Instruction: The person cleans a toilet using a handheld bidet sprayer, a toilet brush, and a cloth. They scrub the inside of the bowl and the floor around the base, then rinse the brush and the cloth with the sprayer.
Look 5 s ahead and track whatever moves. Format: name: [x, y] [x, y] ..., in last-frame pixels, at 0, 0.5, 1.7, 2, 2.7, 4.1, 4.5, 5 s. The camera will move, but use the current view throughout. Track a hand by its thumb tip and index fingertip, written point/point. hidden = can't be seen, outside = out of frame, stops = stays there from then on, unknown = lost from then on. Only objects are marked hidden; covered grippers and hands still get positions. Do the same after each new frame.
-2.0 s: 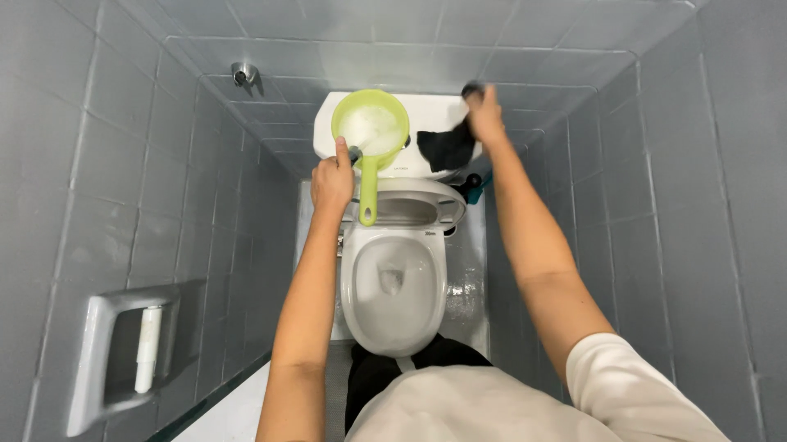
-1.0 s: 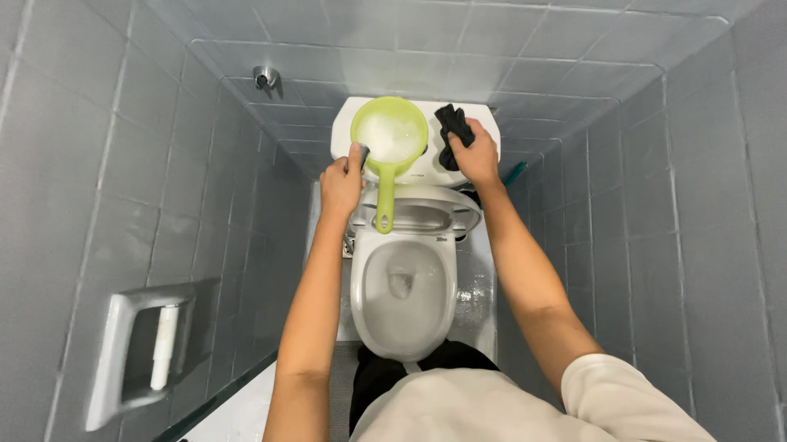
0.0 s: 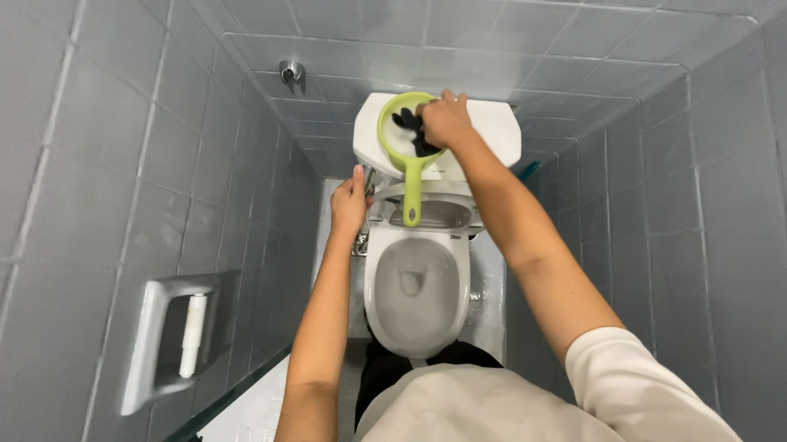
black cleaning cloth: [418, 130] [431, 119] [418, 136] [426, 130] [425, 128] [424, 142] [441, 123] [431, 138]
chrome handheld bidet sprayer: [366, 184] [362, 175] [364, 173] [359, 163] [391, 146] [408, 158] [407, 144] [410, 142]
left hand: [360, 169]/[372, 192] [382, 170]/[369, 185] [382, 177]/[370, 183] [381, 162]/[354, 136] [416, 150]/[392, 121] [435, 171]/[409, 125] [420, 149]/[411, 122] [428, 151]/[411, 100]
right hand: [424, 128]/[422, 119] [436, 111]/[436, 97] [419, 155]/[428, 136] [428, 114]/[435, 111] [406, 94]/[435, 101] [426, 95]/[428, 118] [488, 70]/[477, 86] [410, 124]/[422, 115]

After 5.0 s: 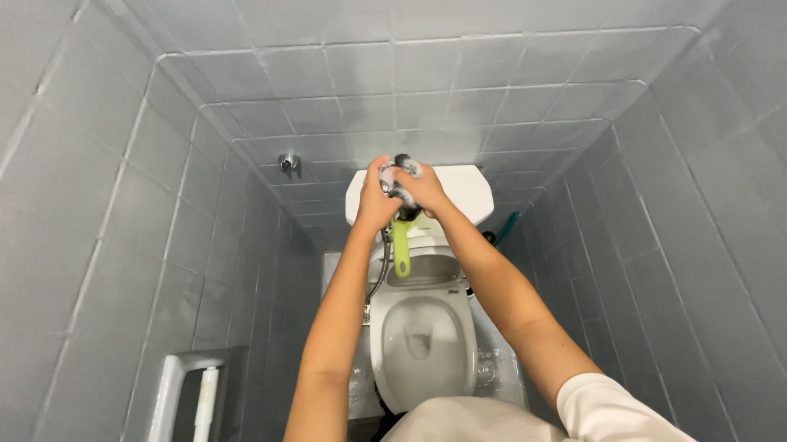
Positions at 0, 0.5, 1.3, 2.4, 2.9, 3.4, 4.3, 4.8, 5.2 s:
black cleaning cloth: [405, 184] [407, 178] [400, 177] [359, 182] [360, 183] [354, 189] [336, 205] [330, 193] [337, 190]
chrome handheld bidet sprayer: [387, 187] [393, 198] [388, 189] [356, 204] [347, 200] [342, 211] [320, 203] [310, 186] [319, 192]
left hand: [403, 192]/[385, 154] [423, 204]/[397, 158] [402, 188]/[390, 163] [338, 182]/[353, 183] [328, 183]/[340, 180] [325, 183]/[339, 189] [314, 208]/[314, 200] [335, 214]/[317, 195] [331, 209]/[316, 193]
right hand: [387, 173]/[395, 167] [410, 149]/[419, 158] [400, 168]/[399, 156] [357, 185]/[349, 166] [345, 184]/[346, 164] [336, 182]/[344, 172] [326, 216]/[324, 181] [308, 215]/[307, 195] [331, 168]/[336, 157]

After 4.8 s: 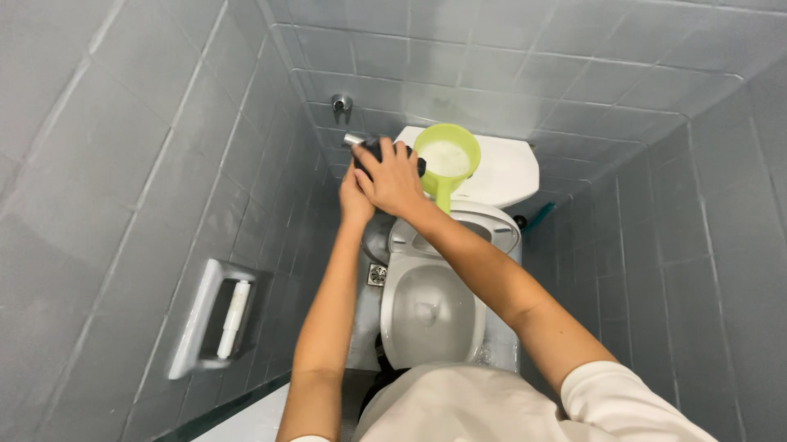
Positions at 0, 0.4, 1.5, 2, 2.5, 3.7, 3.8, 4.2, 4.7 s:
black cleaning cloth: [381, 152] [388, 151] [378, 179] [369, 186] [367, 177] [369, 212] [369, 210] [362, 203] [378, 189]
chrome handheld bidet sprayer: [355, 144] [365, 151] [352, 146] [347, 145] [335, 153] [309, 132] [312, 130] [318, 151] [322, 169]
left hand: [376, 176]/[361, 154] [375, 170]/[361, 152] [353, 161]/[361, 156] [347, 160]/[356, 157] [349, 164]/[353, 164] [315, 145]/[326, 134] [317, 145]/[329, 136] [332, 158]/[346, 164] [337, 172]/[351, 182]
right hand: [357, 172]/[357, 151] [386, 126]/[392, 115] [370, 168]/[379, 150] [353, 206]/[373, 161] [358, 185]/[371, 152] [372, 233]/[379, 218] [373, 233]/[377, 214] [361, 215]/[361, 206] [380, 151]/[387, 163]

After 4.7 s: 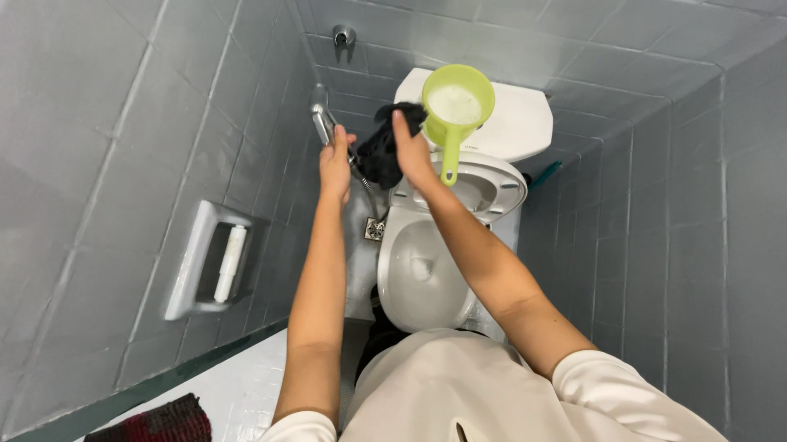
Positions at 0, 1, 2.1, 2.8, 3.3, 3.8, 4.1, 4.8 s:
black cleaning cloth: [385, 147] [363, 131] [385, 129] [391, 169] [377, 150] [398, 139] [405, 130] [393, 155]
chrome handheld bidet sprayer: [325, 124] hidden [352, 164] [368, 140] [364, 157] [380, 149] [386, 153] [383, 135]
left hand: [341, 128]/[355, 139] [351, 140]/[347, 141] [355, 161]/[359, 166] [370, 146]/[365, 132] [370, 159]/[367, 145] [376, 156]/[380, 140] [378, 157]/[386, 143] [381, 146]/[378, 132]
right hand: [389, 105]/[395, 120] [354, 131]/[380, 139] [378, 106]/[393, 105] [381, 132]/[411, 141] [364, 139]/[381, 125] [384, 104]/[390, 108] [390, 104]/[407, 117] [401, 103]/[401, 98]

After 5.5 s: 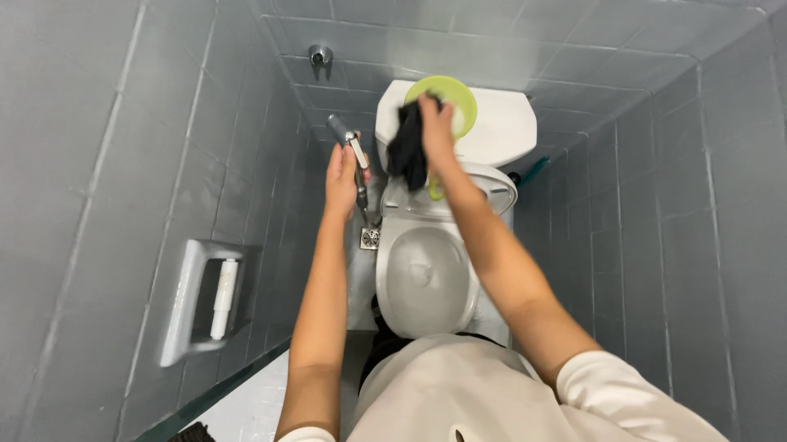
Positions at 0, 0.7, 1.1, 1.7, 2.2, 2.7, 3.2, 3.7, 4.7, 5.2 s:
black cleaning cloth: [409, 144] [427, 102] stops
chrome handheld bidet sprayer: [353, 149] [382, 205] [411, 241] [410, 256] [385, 244] [365, 217] [368, 209] [356, 242] [336, 313] [370, 353]
left hand: [348, 146]/[359, 141] [394, 218]/[387, 208] [420, 256]/[411, 252] [420, 271]/[413, 267] [394, 258]/[387, 254] [374, 230]/[368, 227] [375, 224]/[371, 220] [364, 256]/[358, 252] [336, 328]/[331, 323] [365, 370]/[360, 358]
right hand: [417, 91]/[438, 98] [486, 117]/[488, 114] [418, 205]/[408, 206] [409, 224]/[397, 229] [417, 215]/[407, 211] [414, 212]/[404, 210] [417, 220]/[407, 217] [415, 233]/[405, 232] [413, 278]/[404, 276] [432, 306]/[428, 304]

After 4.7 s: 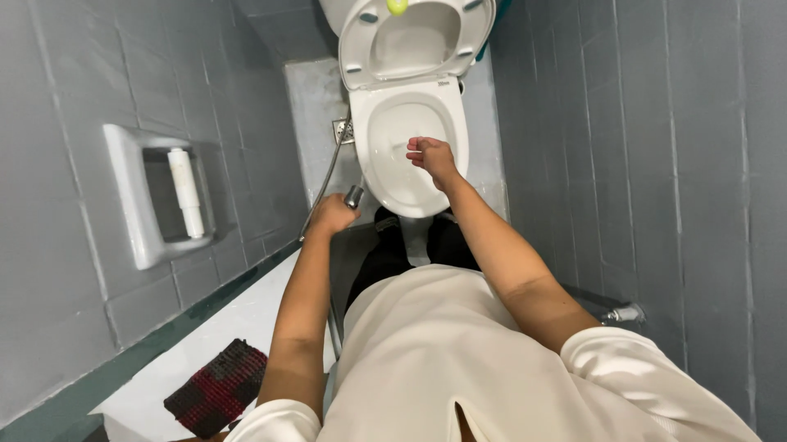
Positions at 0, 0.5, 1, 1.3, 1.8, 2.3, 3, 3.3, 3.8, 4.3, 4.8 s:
chrome handheld bidet sprayer: [352, 199] [398, 232] [458, 212] [470, 183] [455, 149] [437, 171] [381, 184] [368, 156] [342, 108] [372, 91] [445, 71]
left hand: [356, 213]/[350, 212] [398, 247]/[390, 240] [456, 227]/[448, 222] [471, 199]/[459, 194] [460, 165]/[449, 159] [437, 189]/[429, 184] [381, 194]/[373, 192] [374, 172]/[366, 168] [355, 121]/[347, 124] [386, 103]/[376, 107] [454, 84]/[441, 87]
right hand: [422, 139]/[412, 141] [449, 168]/[444, 170] [503, 185]/[495, 191] [512, 179]/[504, 182] [506, 170]/[497, 172] [485, 161]/[478, 163] [462, 156]/[455, 159] [439, 147]/[432, 150] [405, 128]/[395, 129] [428, 105]/[417, 105] [473, 80]/[461, 83]

